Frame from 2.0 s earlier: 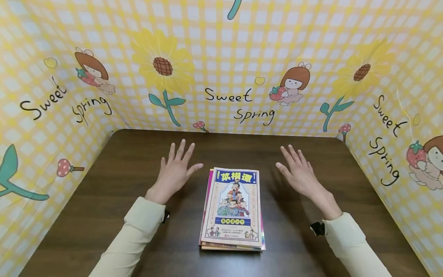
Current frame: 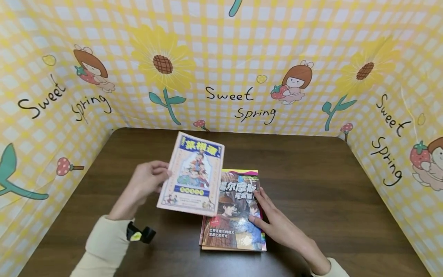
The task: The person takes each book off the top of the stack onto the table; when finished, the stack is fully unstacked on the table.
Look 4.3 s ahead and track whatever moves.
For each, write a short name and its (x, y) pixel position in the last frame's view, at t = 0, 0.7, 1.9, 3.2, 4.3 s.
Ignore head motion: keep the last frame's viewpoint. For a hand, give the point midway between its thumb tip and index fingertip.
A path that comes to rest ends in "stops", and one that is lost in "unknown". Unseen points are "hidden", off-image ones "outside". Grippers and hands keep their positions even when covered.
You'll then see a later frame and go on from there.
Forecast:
cream book with blue title banner: (194, 172) (177, 165) stops
left hand: (165, 169) (154, 164) (153, 166) (209, 198) (209, 197)

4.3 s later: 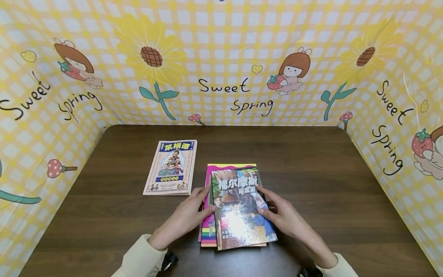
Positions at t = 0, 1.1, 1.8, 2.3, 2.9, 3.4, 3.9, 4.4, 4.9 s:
Sherlock Holmes book with green forest cover: (242, 208) (238, 207) (221, 200) (165, 173) (185, 165) (178, 165) (189, 171) (206, 172) (210, 172)
magenta ABC book: (210, 192) (210, 192) (210, 192) (210, 192) (210, 192) (210, 192) (239, 204) (257, 204) (262, 204)
left hand: (207, 195) (207, 193) (192, 198) (137, 170) (161, 158) (157, 159) (166, 163) (182, 164) (186, 160)
right hand: (250, 197) (243, 196) (245, 199) (246, 200) (245, 200) (245, 200) (251, 201) (267, 200) (273, 201)

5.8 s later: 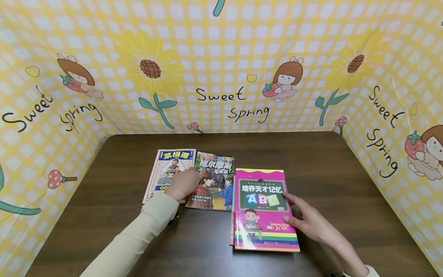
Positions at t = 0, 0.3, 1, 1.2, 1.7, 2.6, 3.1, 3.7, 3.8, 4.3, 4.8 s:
cream book with blue title banner: (170, 171) (170, 171) (170, 171) (171, 173) (171, 167) (175, 154) stops
Sherlock Holmes book with green forest cover: (212, 180) (212, 180) (213, 176) (215, 174) (214, 172) (215, 154) stops
magenta ABC book: (264, 209) (264, 209) (263, 208) (263, 207) (264, 207) (264, 208) (248, 210) (265, 206) (273, 193) (266, 145) (254, 154)
left hand: (191, 180) (194, 185) (200, 191) (200, 189) (190, 187) (197, 169) (216, 194) (216, 202) stops
right hand: (273, 205) (273, 204) (273, 203) (272, 204) (275, 204) (274, 204) (258, 205) (275, 190) (283, 176) (274, 139) (262, 150)

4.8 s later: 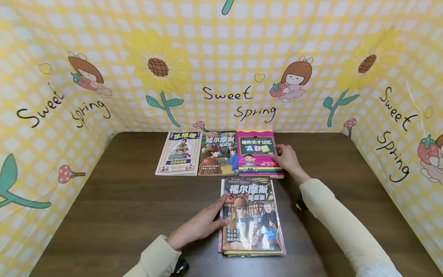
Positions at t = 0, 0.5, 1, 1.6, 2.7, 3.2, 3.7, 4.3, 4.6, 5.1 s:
Sherlock Holmes book with dark brown cover: (251, 213) (251, 213) (252, 211) (260, 212) (292, 176) (300, 151) (294, 153) (298, 152) stops
yellow diary book: (253, 252) (253, 252) (253, 252) (253, 252) (253, 252) (253, 252) (253, 252) (252, 213) (257, 213) (293, 207)
left hand: (222, 203) (221, 203) (222, 202) (223, 206) (224, 215) (224, 216) (225, 215) (225, 213) (226, 214) (226, 217)
right hand: (266, 150) (262, 182) (262, 199) (272, 202) (302, 164) (308, 144) (294, 155) (263, 200) (268, 201) (301, 198)

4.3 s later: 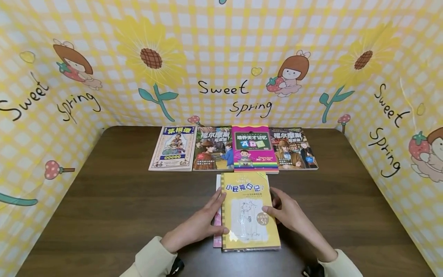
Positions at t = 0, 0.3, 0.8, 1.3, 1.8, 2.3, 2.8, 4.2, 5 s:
yellow diary book: (249, 209) (254, 209) (289, 203) (307, 206) stops
pink and yellow glossy book: hidden (250, 211) (250, 211) (250, 211) (250, 211) (250, 211) (243, 213) (176, 215) (181, 211)
right hand: (259, 196) (263, 197) (296, 194) (315, 199) (315, 200) (271, 200) (253, 206) (252, 211) (249, 214)

